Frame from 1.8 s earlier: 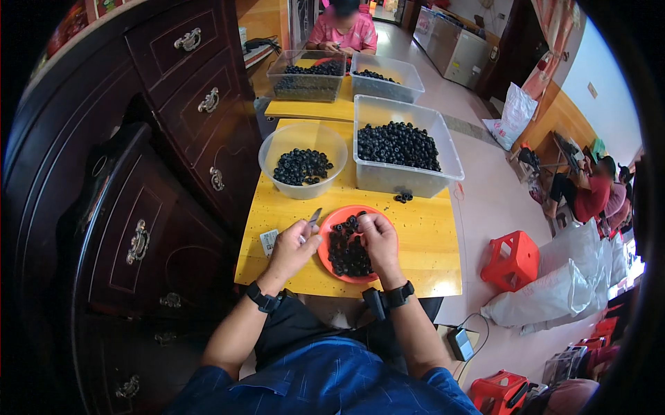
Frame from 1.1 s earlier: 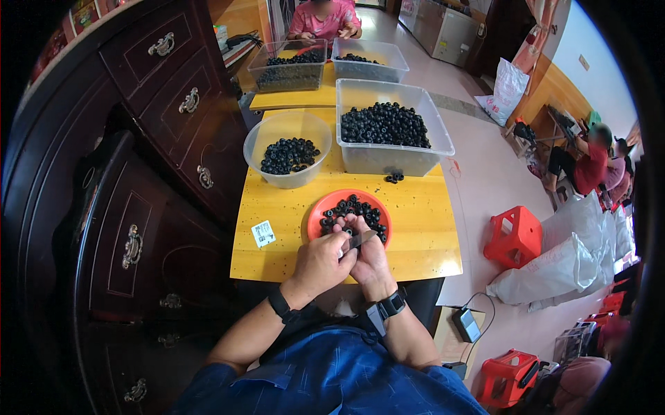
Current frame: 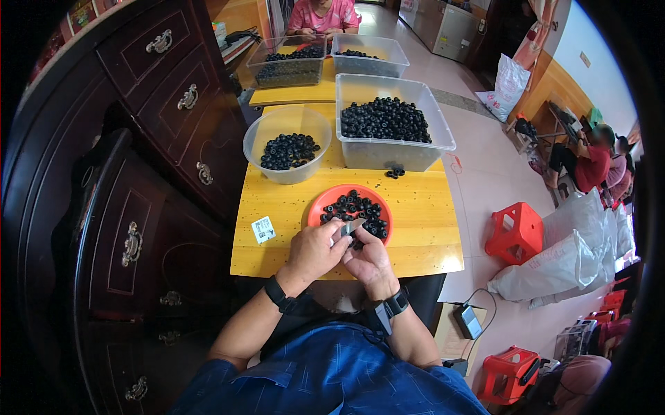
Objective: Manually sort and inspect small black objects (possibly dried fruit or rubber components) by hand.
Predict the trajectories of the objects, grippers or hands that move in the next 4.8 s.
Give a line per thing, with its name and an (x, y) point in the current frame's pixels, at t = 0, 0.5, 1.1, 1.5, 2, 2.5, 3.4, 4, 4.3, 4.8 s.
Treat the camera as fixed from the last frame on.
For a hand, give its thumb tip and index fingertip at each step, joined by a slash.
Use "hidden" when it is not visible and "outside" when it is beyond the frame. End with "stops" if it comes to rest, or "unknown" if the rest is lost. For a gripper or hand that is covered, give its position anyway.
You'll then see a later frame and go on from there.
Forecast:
small metal knife: (348, 228) (349, 228) (335, 226) (336, 235) (332, 241) (337, 238) (334, 237) (349, 239) (348, 239) (341, 236)
left hand: (349, 239)/(343, 223) (348, 242)/(344, 224) (339, 237)/(334, 230) (343, 238)/(341, 226) (346, 250)/(348, 236) (346, 247)/(340, 240) (350, 250)/(339, 251) (356, 255)/(334, 245) (354, 253)/(334, 245) (349, 247)/(334, 247)
right hand: (358, 223)/(345, 220) (357, 226)/(344, 218) (357, 227)/(345, 227) (355, 230)/(343, 231) (355, 237)/(347, 239) (363, 233)/(351, 233) (362, 239)/(352, 243) stops

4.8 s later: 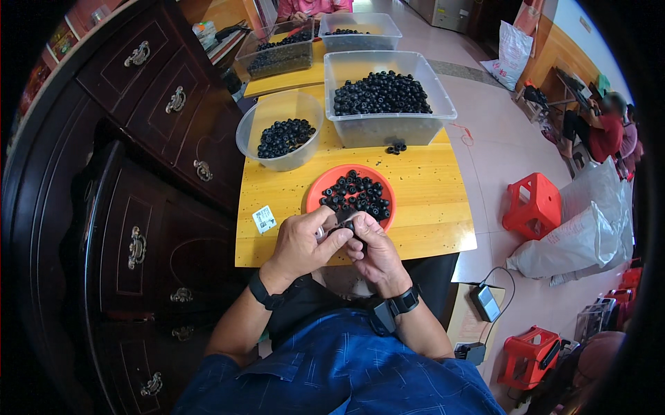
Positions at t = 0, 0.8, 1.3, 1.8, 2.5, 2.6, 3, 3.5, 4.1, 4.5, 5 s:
small metal knife: (338, 220) (329, 208) (279, 161) (348, 220) (335, 228) (337, 231) (326, 216) (338, 219) (329, 220) (321, 210) (324, 210)
left hand: (347, 231)/(331, 232) (345, 226)/(342, 229) (306, 156)/(297, 152) (344, 230)/(348, 211) (339, 226)/(341, 209) (339, 226)/(341, 212) (341, 230)/(324, 219) (348, 236)/(327, 225) (343, 232)/(326, 227) (336, 226)/(336, 225) (337, 227)/(339, 223)
right hand: (359, 218)/(354, 223) (357, 218)/(353, 224) (363, 211)/(347, 212) (362, 213)/(346, 209) (352, 215)/(343, 211) (353, 214)/(344, 210) (356, 215)/(346, 213) (351, 217)/(345, 221) (353, 218)/(343, 218) (351, 220)/(346, 222) (350, 219)/(348, 223)

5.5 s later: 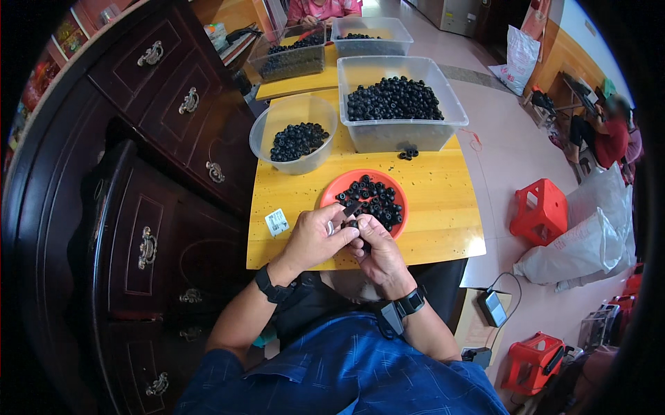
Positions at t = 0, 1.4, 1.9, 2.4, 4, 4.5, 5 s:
small metal knife: (344, 214) hidden (339, 228) (335, 226) (347, 222) (352, 224) (339, 214)
left hand: (352, 228)/(347, 220) (347, 223)/(347, 222) (351, 231)/(352, 218) (350, 233)/(341, 224) (357, 238)/(339, 226) (362, 239)/(340, 231) (351, 230)/(345, 229)

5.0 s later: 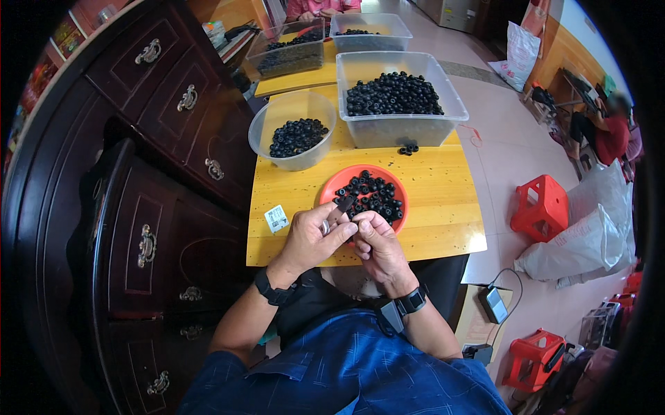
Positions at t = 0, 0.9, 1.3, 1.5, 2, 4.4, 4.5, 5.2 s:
small metal knife: (340, 210) (334, 208) (322, 166) (364, 225) (350, 216) (334, 210) (335, 210) (343, 197)
small black ring piece: hidden hidden (367, 229) (363, 234) (356, 226) (356, 230) (357, 231) (347, 210)
small black ring piece: hidden hidden (374, 236) (372, 237) (373, 245) (372, 249) (372, 248) (369, 243)
left hand: (352, 226)/(346, 225) (347, 215)/(343, 217) (331, 180)/(324, 167) (360, 235)/(361, 219) (352, 229)/(345, 227) (353, 225)/(354, 223) (354, 225)/(354, 223) (348, 211)/(344, 202)
right hand: (364, 220)/(358, 220) (361, 217)/(358, 222) (380, 207)/(363, 202) (377, 208)/(357, 202) (368, 218)/(359, 216) (367, 220)/(364, 223) (367, 220)/(364, 223) (369, 213)/(357, 214)

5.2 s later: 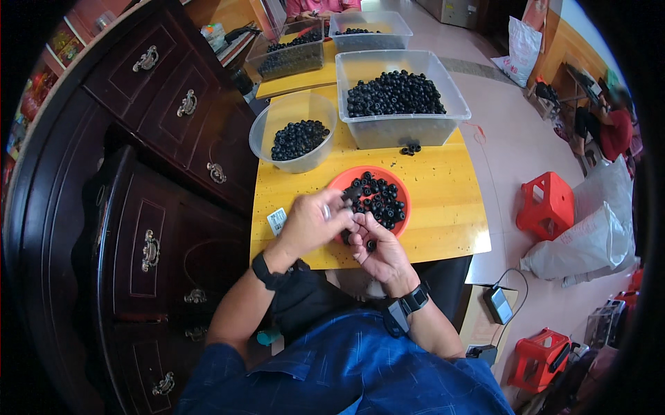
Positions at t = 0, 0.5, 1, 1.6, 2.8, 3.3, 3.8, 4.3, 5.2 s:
small metal knife: (344, 199) (368, 234) (347, 221) (343, 243) (353, 227) (334, 212) (334, 212) (335, 219) (319, 206)
small black ring piece: (371, 245) (369, 242) (355, 225) (355, 225) (352, 231) (353, 231) (354, 232) (352, 232) hidden
left hand: (349, 213)/(345, 204) (363, 247)/(365, 228) (352, 230)/(347, 220) (351, 235)/(350, 227) (361, 236)/(337, 233) (352, 225)/(347, 228) (351, 227)/(348, 234) (351, 231)/(346, 232) (328, 213)/(322, 218)
right hand: (371, 214)/(358, 216) (387, 205)/(351, 205) (366, 222)/(357, 219) (364, 221)/(358, 222) (364, 222)/(356, 225) (361, 220)/(353, 226) (360, 223)/(355, 228) (356, 224)/(353, 228) (337, 230)/(345, 202)

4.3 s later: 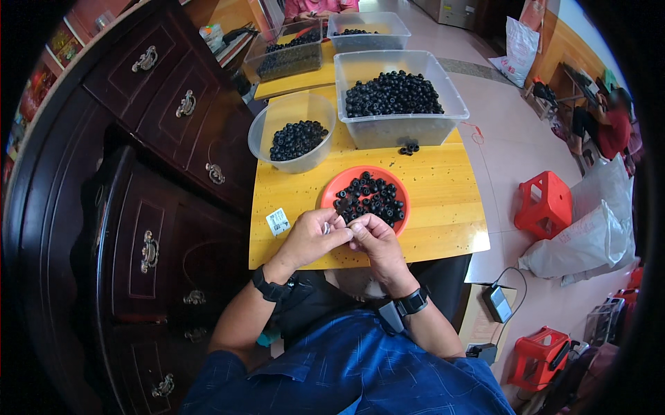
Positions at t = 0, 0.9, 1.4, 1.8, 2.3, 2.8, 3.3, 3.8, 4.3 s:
small metal knife: (335, 219) (318, 206) (319, 209) (320, 210) (321, 212) (329, 206) (333, 216) (350, 219) (350, 224)
handful of black ring pieces: hidden hidden hidden hidden hidden (384, 207) (371, 221) (366, 240) (367, 241)
left hand: (351, 232)/(346, 232) (327, 213)/(321, 218) (326, 220)/(322, 225) (326, 219)/(325, 223) (329, 220)/(325, 225) (329, 219)/(326, 224) (337, 231)/(327, 239) (352, 234)/(350, 219) (353, 234)/(352, 218)
right hand: (355, 224)/(352, 228) (336, 231)/(344, 202) (337, 226)/(339, 206) (338, 219)/(341, 204) (347, 209)/(348, 198) (391, 183)/(375, 181) (378, 199)/(363, 200) (362, 215)/(355, 220) (361, 218)/(358, 219)

